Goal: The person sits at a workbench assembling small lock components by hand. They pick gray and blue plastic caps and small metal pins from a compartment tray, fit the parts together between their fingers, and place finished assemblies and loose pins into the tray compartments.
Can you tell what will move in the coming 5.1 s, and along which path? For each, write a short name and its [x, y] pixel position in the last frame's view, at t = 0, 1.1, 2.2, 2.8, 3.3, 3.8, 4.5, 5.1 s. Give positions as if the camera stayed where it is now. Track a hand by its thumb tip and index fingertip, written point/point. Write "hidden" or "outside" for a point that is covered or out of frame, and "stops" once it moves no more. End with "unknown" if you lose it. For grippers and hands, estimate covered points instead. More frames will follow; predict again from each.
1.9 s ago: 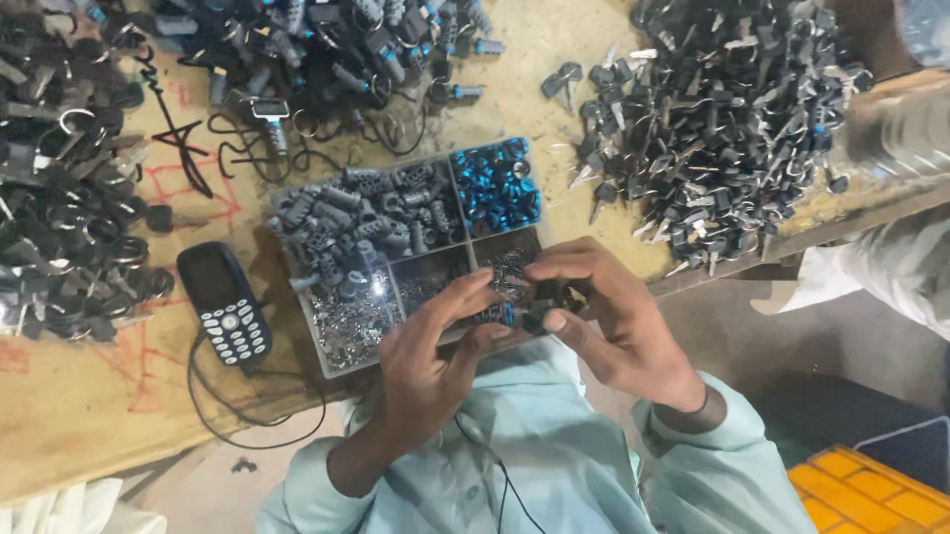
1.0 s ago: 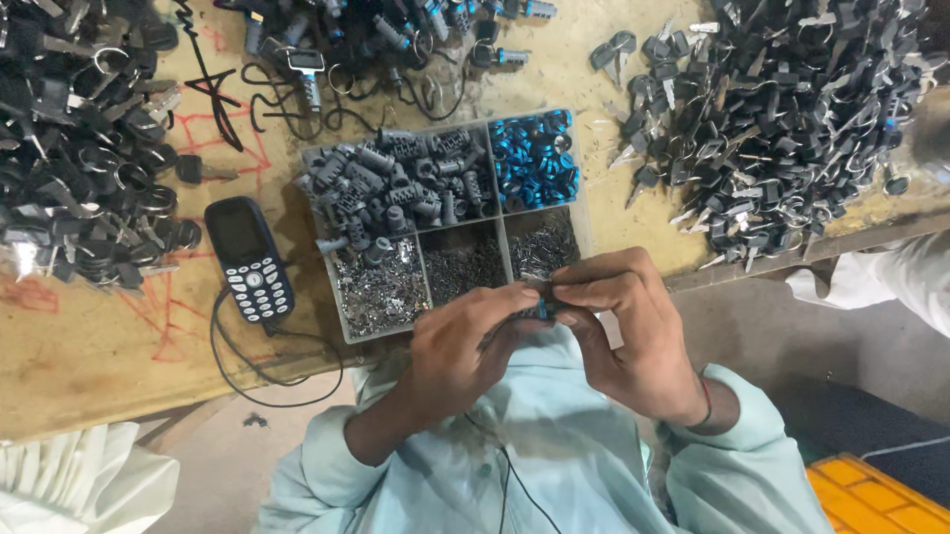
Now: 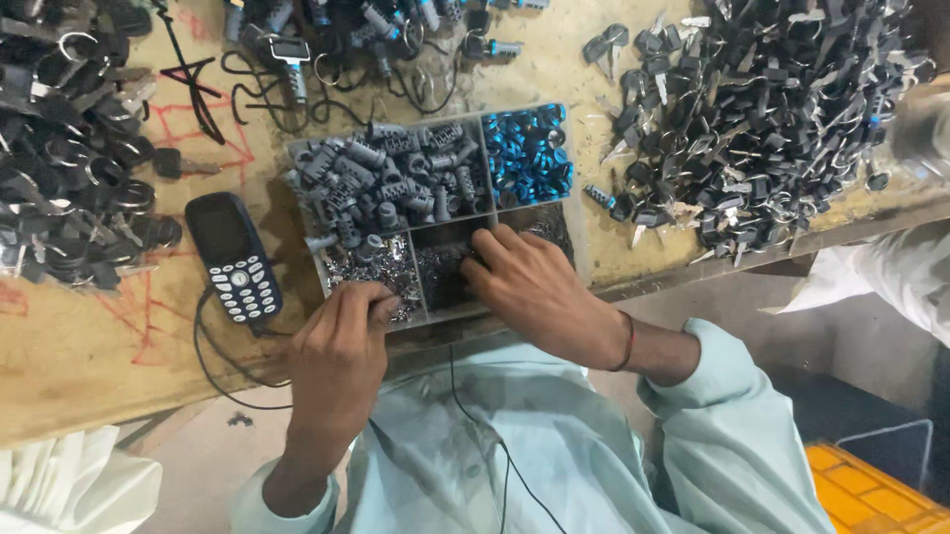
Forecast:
left hand: [396, 303]/[383, 300] [439, 298]/[437, 288] [475, 294]/[469, 279] [471, 295]/[467, 286] [490, 310]/[499, 302] [490, 320]/[486, 305] [476, 310]/[483, 303] [489, 311]/[493, 306]
right hand: [491, 296]/[484, 278] [477, 282]/[479, 269] [493, 287]/[500, 272] [554, 255]/[557, 243] [514, 323]/[517, 310] [516, 315]/[518, 297] [512, 204]/[512, 194] [512, 312]/[509, 277]

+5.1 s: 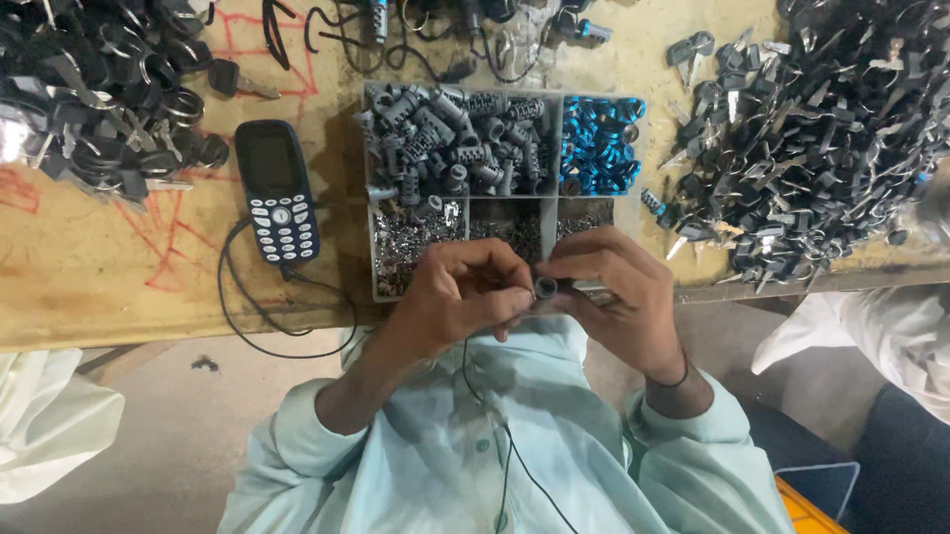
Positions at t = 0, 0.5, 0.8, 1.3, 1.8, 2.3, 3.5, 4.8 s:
gray lock cylinder: [545, 288] [533, 294] [527, 277] [516, 273] [536, 297] [534, 275] [534, 290] [538, 311]
blue lock cap: hidden hidden hidden hidden hidden hidden [545, 291] [548, 315]
left hand: [521, 298]/[524, 293] [522, 306]/[514, 299] [526, 295]/[515, 279] [516, 285]/[517, 267] [517, 309]/[535, 297] [524, 287]/[535, 274] [515, 324]/[538, 299] [543, 313]/[558, 294]
right hand: [540, 302]/[549, 267] [565, 303]/[540, 283] [556, 304]/[538, 273] [480, 56]/[473, 29] [601, 145]/[606, 101] [591, 141]/[601, 125] [561, 292]/[544, 276] [620, 316]/[621, 297]

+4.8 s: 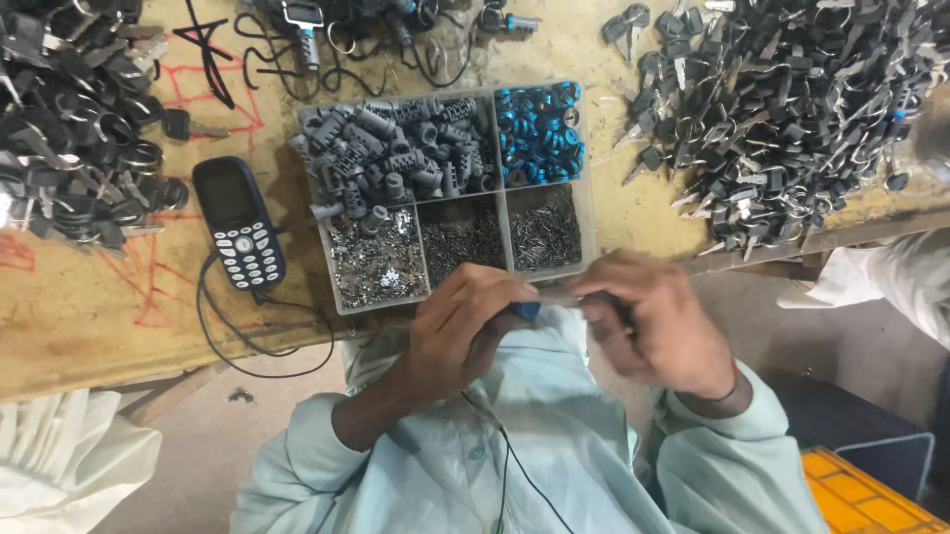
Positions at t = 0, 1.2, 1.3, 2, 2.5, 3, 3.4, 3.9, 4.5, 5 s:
gray lock cylinder: [512, 307] [617, 241] stops
blue lock cap: [528, 310] [613, 254] stops
black-headed keys on ring: [597, 301] [635, 224] stops
left hand: [518, 308]/[523, 288] [405, 280]/[394, 276] [409, 284]/[398, 277] [409, 285]/[389, 280] [406, 279]/[404, 259] [427, 285]/[422, 272] [435, 283]/[431, 271] [438, 287]/[434, 275] [484, 279]/[480, 261] [483, 288]/[483, 269]
right hand: [599, 303]/[594, 283] [483, 261]/[488, 246] [487, 260]/[493, 248] [495, 250]/[494, 236] [530, 254]/[528, 244] [529, 236]/[527, 230] [503, 242]/[492, 222] [520, 240]/[519, 227] [506, 270]/[496, 273] [515, 274]/[498, 288]

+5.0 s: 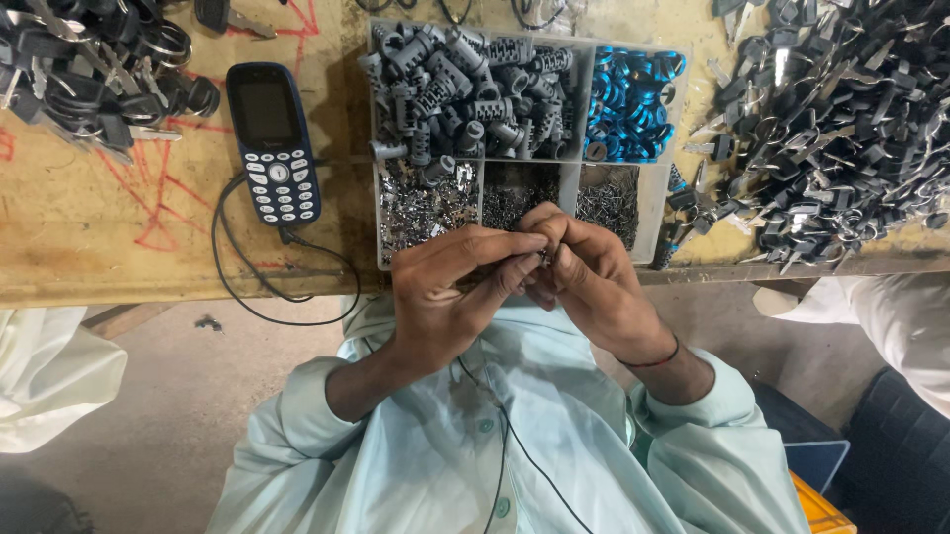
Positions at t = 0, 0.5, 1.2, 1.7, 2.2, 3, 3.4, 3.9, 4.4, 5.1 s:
left hand: [526, 260]/[533, 241] [534, 281]/[533, 264] [533, 285]/[546, 264] [539, 299]/[539, 284] [494, 250]/[494, 241] [500, 259]/[499, 248] stops
right hand: [565, 251]/[540, 262] [554, 271]/[560, 263] [560, 280]/[541, 281] [558, 282]/[566, 268] [573, 222]/[538, 186] [584, 217]/[558, 181] [553, 208]/[531, 187] [556, 201]/[536, 185] [562, 205]/[549, 178] [546, 208]/[541, 183]

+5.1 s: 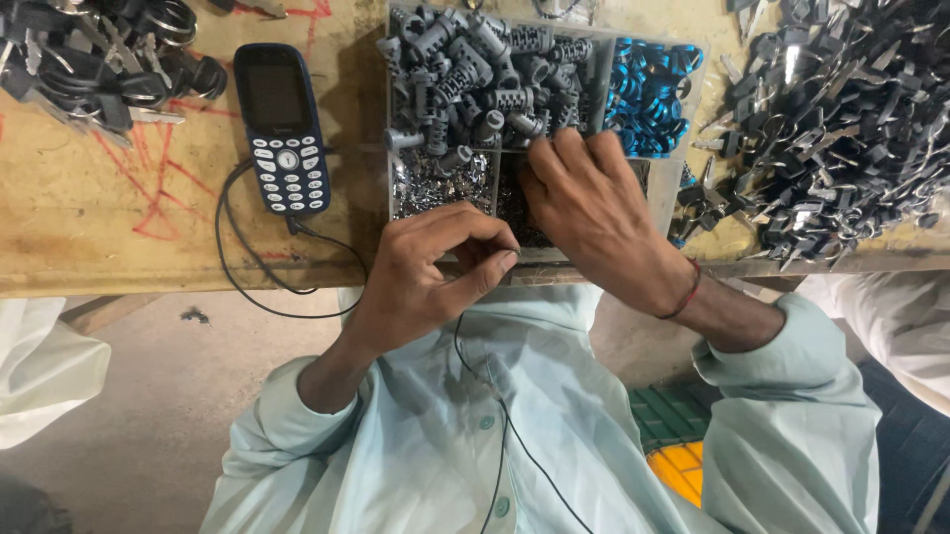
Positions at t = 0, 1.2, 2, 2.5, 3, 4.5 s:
left hand: [510, 256]/[506, 245] [512, 264]/[509, 251] [514, 264]/[511, 252] [515, 266]/[512, 253] [515, 268]/[512, 255] [516, 303]/[522, 295]
right hand: [549, 203]/[545, 178] [571, 214]/[552, 182] [567, 207]/[541, 182] [565, 204]/[544, 175] [563, 206]/[548, 188] [538, 297]/[537, 289]

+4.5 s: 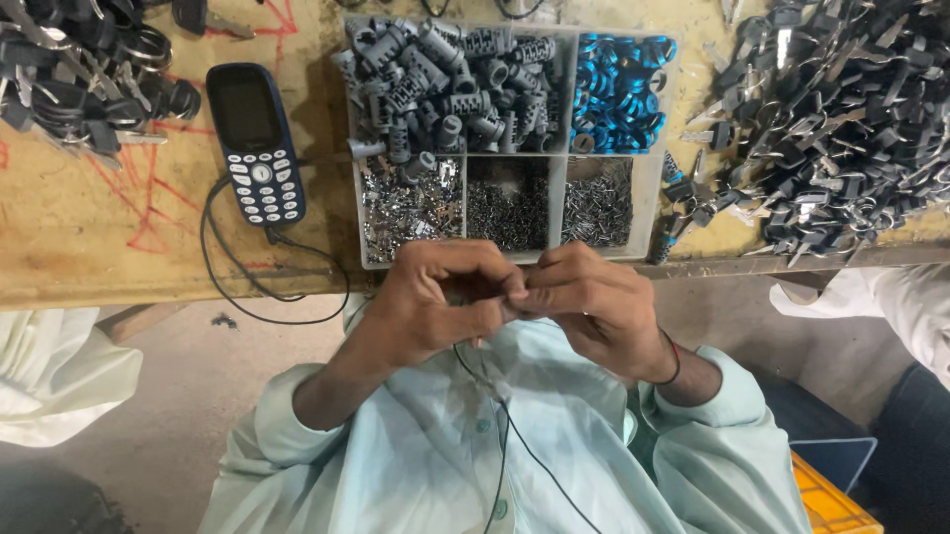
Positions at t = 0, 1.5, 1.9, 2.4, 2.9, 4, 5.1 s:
gray lock cylinder: hidden [525, 270] [528, 271] [539, 275] [534, 251] [534, 255] [517, 262]
blue lock cap: hidden hidden hidden hidden [609, 196] [547, 250] [532, 265]
left hand: [506, 306]/[512, 297] [520, 281]/[509, 277] [526, 283]/[525, 259] [533, 282]/[535, 264] [528, 267]/[538, 253] [514, 288]/[524, 272] [524, 277]/[532, 246]
right hand: [533, 299]/[527, 291] [567, 266]/[540, 256] [562, 258]/[553, 225] [638, 109]/[645, 102] [617, 208]/[637, 177] [565, 253]/[570, 246] [744, 210]/[767, 205]

